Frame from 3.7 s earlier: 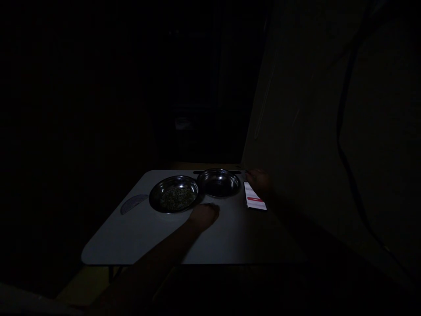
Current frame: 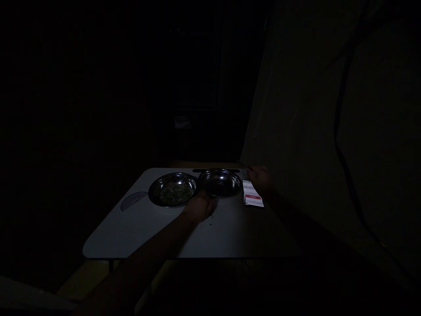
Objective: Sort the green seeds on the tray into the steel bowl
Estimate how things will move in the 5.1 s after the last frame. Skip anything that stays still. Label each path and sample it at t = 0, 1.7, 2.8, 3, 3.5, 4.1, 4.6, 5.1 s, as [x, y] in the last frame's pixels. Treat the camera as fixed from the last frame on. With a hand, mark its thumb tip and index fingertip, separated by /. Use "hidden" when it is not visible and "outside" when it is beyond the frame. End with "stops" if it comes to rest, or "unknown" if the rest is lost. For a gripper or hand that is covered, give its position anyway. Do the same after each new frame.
empty steel bowl: hidden [224, 253] [210, 281] [205, 283] [212, 288] [212, 290] stops
small flat scraper: [244, 166] hidden [217, 217] [215, 219] [217, 224] [208, 245] [210, 231] [218, 214]
right hand: [248, 170]/[246, 169] [254, 166]/[251, 161] [232, 223]/[218, 215] [230, 226]/[216, 217] [228, 227]/[216, 221] [222, 253]/[206, 246] [222, 235]/[212, 229] [230, 216]/[223, 211]

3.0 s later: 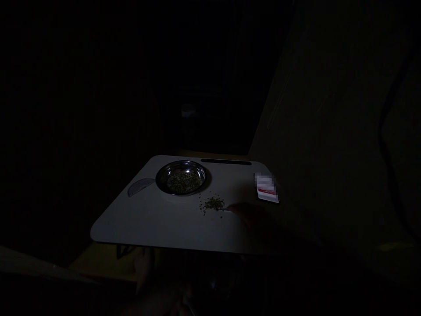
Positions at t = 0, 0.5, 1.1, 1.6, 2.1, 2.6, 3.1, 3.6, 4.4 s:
empty steel bowl: [216, 276] [223, 282] [223, 285] [226, 286] stops
small flat scraper: [225, 211] [227, 216] [219, 239] [221, 224] [228, 206] [230, 207] [227, 207] [227, 206] [222, 212]
left hand: [192, 276]/[200, 278] [195, 286]/[202, 293] stops
right hand: [242, 219]/[227, 210] [239, 221]/[226, 213] [234, 248]/[216, 239] [235, 229]/[223, 221] [242, 209]/[234, 204] [242, 209]/[237, 204] [238, 210]/[231, 205] [237, 211]/[230, 205] [231, 216]/[222, 210]

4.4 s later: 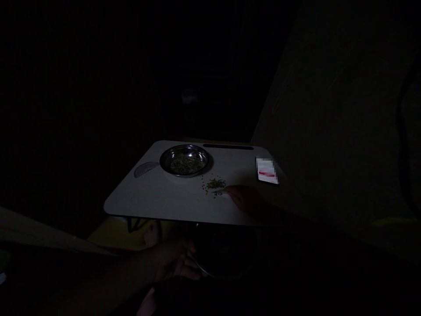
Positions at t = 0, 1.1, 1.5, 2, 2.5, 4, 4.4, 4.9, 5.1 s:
small flat scraper: [222, 191] [223, 198] [224, 202] [227, 222] [235, 200] [219, 218] [223, 215] [223, 204] [218, 206]
right hand: [231, 194]/[222, 190] [236, 199]/[226, 195] [239, 208]/[228, 203] [241, 235]/[232, 226] [248, 206]/[237, 201] [234, 231]/[223, 222] [239, 222]/[228, 216] [237, 208]/[227, 203] [233, 211]/[221, 206]

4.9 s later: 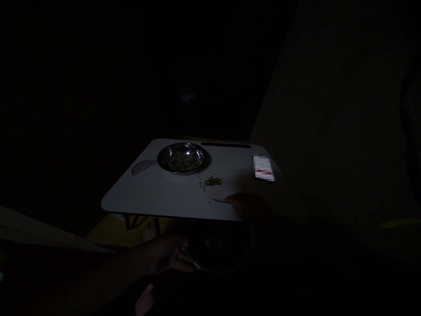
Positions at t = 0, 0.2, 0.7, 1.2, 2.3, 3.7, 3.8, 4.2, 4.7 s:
small flat scraper: [220, 201] [216, 203] [209, 234] [216, 206] [219, 179] [227, 185] [224, 183] [221, 184] [225, 190]
right hand: [235, 205]/[224, 201] [230, 208]/[219, 204] [222, 243]/[212, 232] [230, 209]/[219, 204] [230, 187]/[222, 181] [241, 188]/[232, 184] [238, 187]/[229, 182] [236, 186]/[227, 183] [237, 192]/[228, 189]

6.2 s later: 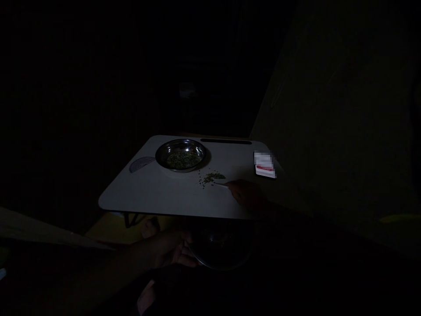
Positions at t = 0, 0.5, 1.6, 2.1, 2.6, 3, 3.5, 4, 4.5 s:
small flat scraper: [222, 185] [216, 190] [216, 196] [212, 186] [212, 183] [208, 193] [202, 226] [217, 192] [226, 181]
left hand: [194, 241]/[200, 243] [190, 241]/[199, 241] [190, 241]/[194, 243] [188, 242]/[194, 242] [188, 241]/[193, 242] [187, 241]/[191, 241] [186, 240]/[192, 239] [189, 241]/[196, 242] [191, 242]/[198, 241]
right hand: [233, 190]/[224, 185] [227, 195]/[216, 191] [226, 200]/[216, 195] [218, 189]/[214, 187] [219, 188]/[212, 184] [217, 195]/[209, 193] [212, 227]/[203, 224] [229, 194]/[221, 191] [237, 185]/[231, 180]

